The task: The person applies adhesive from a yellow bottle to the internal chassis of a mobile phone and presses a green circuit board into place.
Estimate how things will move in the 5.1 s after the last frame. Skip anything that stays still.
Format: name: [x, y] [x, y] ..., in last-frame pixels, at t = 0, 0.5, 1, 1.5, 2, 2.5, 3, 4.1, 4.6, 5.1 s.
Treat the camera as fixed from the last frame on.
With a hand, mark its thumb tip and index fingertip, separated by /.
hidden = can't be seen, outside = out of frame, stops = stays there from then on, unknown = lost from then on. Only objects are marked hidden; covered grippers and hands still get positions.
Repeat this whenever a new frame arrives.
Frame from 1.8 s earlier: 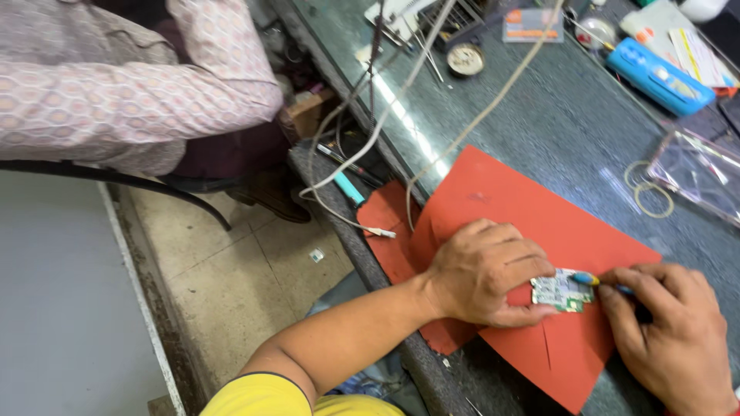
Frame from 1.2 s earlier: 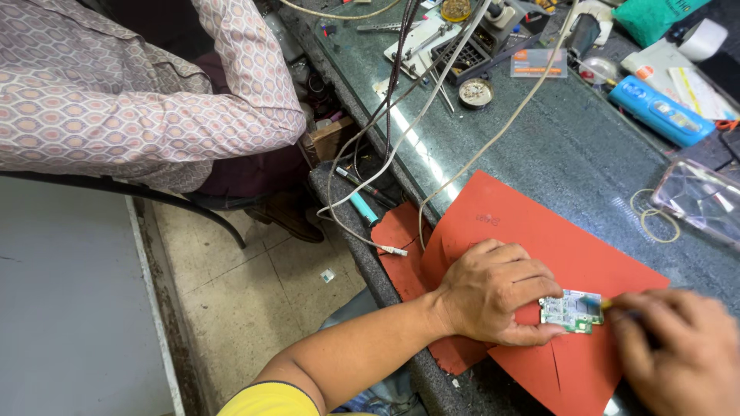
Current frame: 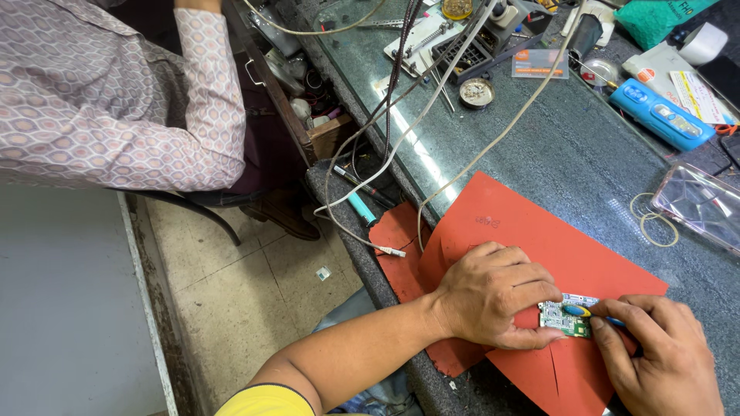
small green circuit board: [568, 315] [579, 315] [577, 314] [589, 303] [604, 312] [629, 301] [621, 288] [624, 289] [624, 289] [652, 290]
blue and green toothbrush: [604, 318] [603, 317] [605, 317] [612, 306] [612, 313] [642, 310] [638, 297] [646, 301] [636, 301] [660, 302]
opened phone with orange flex cables: hidden hidden hidden hidden hidden [269, 72] [269, 72] [272, 109] [361, 165] [500, 267]
left hand: [560, 336]/[551, 298] [542, 353]/[546, 311] [539, 352]/[542, 310] [528, 340]/[535, 290] [558, 358]/[559, 273] [354, 234]/[334, 215] [266, 183]/[262, 168] [273, 158]/[295, 89] [324, 182]/[348, 149] [433, 282]/[492, 227]
right hand: [597, 326]/[601, 309] [599, 326]/[604, 311] [597, 323]/[606, 308] [608, 308]/[617, 301] [580, 326]/[602, 296] [610, 317]/[634, 301] [607, 303]/[625, 298] [614, 308]/[633, 297] [606, 306]/[628, 290] [628, 303]/[653, 292]

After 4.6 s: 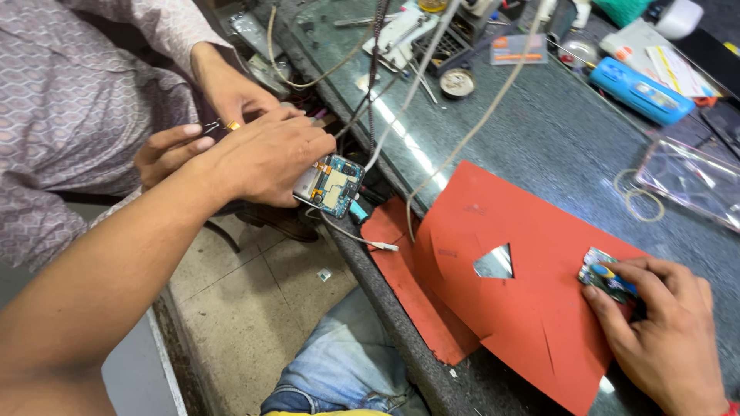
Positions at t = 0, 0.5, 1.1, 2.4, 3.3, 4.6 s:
small green circuit board: [606, 275] [629, 271] [622, 261] stops
blue and green toothbrush: [623, 284] [646, 283] [674, 291] [648, 283] [617, 308] [627, 279]
opened phone with orange flex cables: [314, 179] [467, 270] [577, 299] [645, 276] [633, 285] [584, 265]
left hand: [300, 194]/[320, 159] [417, 285]/[471, 224] [571, 348]/[563, 264] [527, 302]/[533, 235] [552, 312]/[566, 264] [523, 309]/[527, 248]
right hand: [594, 292]/[614, 274] [616, 287]/[639, 274] [655, 294]/[679, 286] [636, 282]/[641, 275] [597, 307]/[604, 281] [618, 282]/[628, 272]

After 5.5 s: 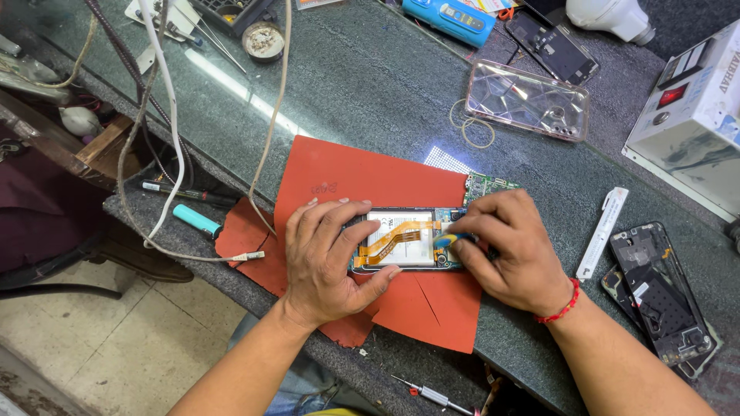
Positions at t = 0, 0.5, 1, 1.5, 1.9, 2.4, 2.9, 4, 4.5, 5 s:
blue and green toothbrush: [460, 239] [474, 235] [462, 221] [490, 211] [492, 202] [453, 234] [473, 219] [556, 136] [496, 185] [531, 179]
left hand: [399, 267]/[373, 225] [395, 268]/[364, 221] [395, 271]/[357, 221] [397, 269]/[363, 221] [396, 272]/[370, 229] [396, 271]/[369, 230] [389, 274]/[393, 256] [401, 285]/[395, 258] [393, 290]/[391, 256] [330, 225]/[312, 191]
right hand: [458, 246]/[456, 230] [447, 231]/[452, 225] [452, 231]/[444, 217] [452, 230]/[454, 224] [461, 215]/[460, 194] [448, 242]/[445, 227] [439, 226]/[436, 222] [541, 130]/[562, 134] [485, 180]/[501, 173] [527, 195]/[531, 178]

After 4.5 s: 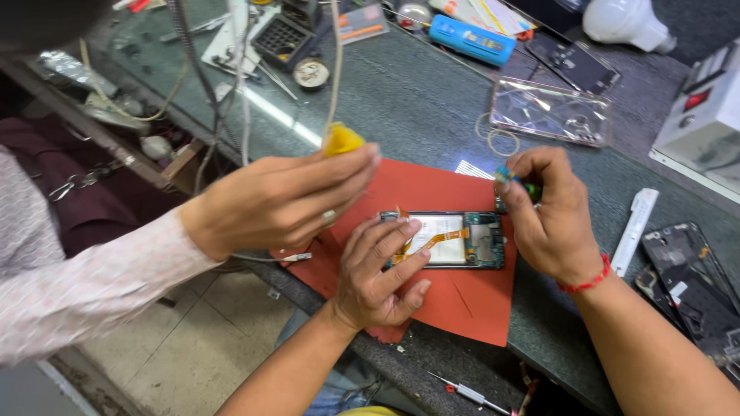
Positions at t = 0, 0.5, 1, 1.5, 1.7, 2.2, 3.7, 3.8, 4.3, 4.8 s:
blue and green toothbrush: [518, 184] [552, 178] [531, 209] [535, 209] [536, 209] [535, 210] [501, 230] [490, 237] [491, 223] [501, 232]
yellow squeeze bottle: [342, 146] [342, 146] [386, 183] [443, 193] [442, 196] [443, 198] [429, 143] [423, 138] [424, 149] [424, 148]
left hand: [426, 283]/[423, 252] [368, 223]/[354, 191] [405, 195]/[391, 161] [431, 196]/[454, 177] [429, 200]/[455, 186] [438, 206]/[455, 190] [440, 160]/[434, 121] [439, 156]/[430, 116] [436, 166]/[429, 127] [434, 168]/[426, 129]
right hand: [508, 180]/[522, 173] [549, 193]/[552, 177] [527, 217]/[530, 200] [532, 218]/[534, 201] [534, 217]/[535, 200] [533, 218]/[533, 201] [510, 240]/[501, 225] [502, 247]/[489, 233] [500, 242]/[482, 227] [507, 247]/[486, 233]

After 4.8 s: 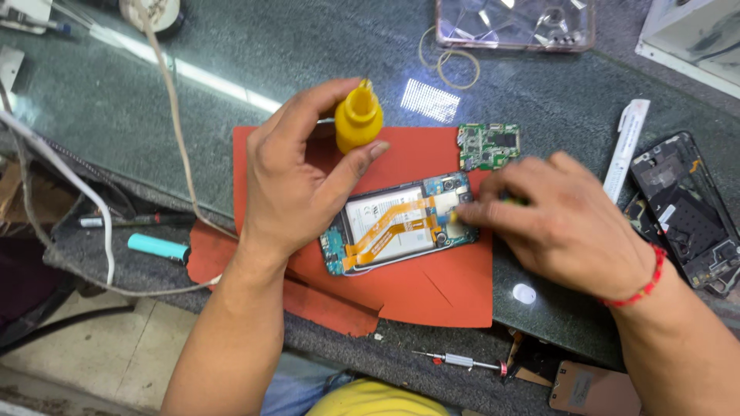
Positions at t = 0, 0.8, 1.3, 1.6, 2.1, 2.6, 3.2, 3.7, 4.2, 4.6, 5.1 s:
yellow squeeze bottle: [358, 119] [363, 122] [369, 125] stops
left hand: [380, 146]/[353, 91] [385, 147]/[363, 86] [390, 151]/[370, 93] [389, 153]/[370, 92] [392, 155]/[374, 94] [391, 156]/[372, 96] [390, 157]/[372, 99] [393, 155]/[375, 94] [392, 157]/[371, 105] [386, 155]/[363, 96] [389, 154]/[367, 103]

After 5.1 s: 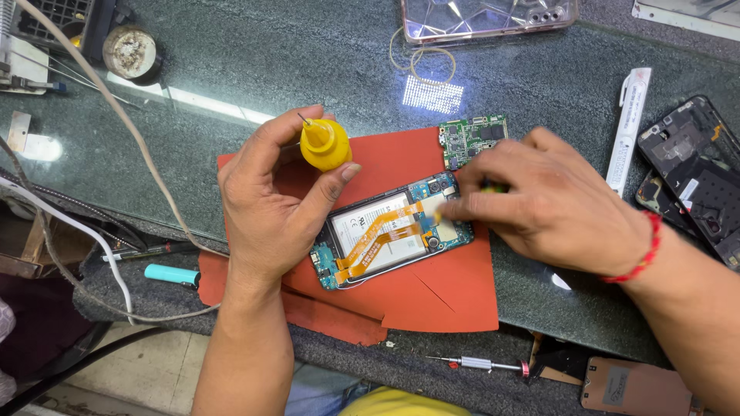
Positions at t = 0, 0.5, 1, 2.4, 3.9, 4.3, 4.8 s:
blue and green toothbrush: [465, 203] [505, 136] [499, 134] [510, 152] [462, 212] [465, 191] [466, 203]
yellow squeeze bottle: [325, 144] [364, 151] [376, 142] [369, 151] [326, 130] stops
left hand: [351, 165]/[317, 119] [349, 154]/[375, 121] [381, 167]/[400, 134] [356, 159]/[383, 129] [350, 155]/[320, 97] [345, 153]/[313, 92] [348, 158]/[316, 97]
right hand: [479, 222]/[444, 214] [499, 142]/[495, 127] [499, 141]/[492, 124] [462, 191]/[493, 115] [479, 217]/[441, 216] [486, 219]/[447, 210] [487, 223]/[445, 211]

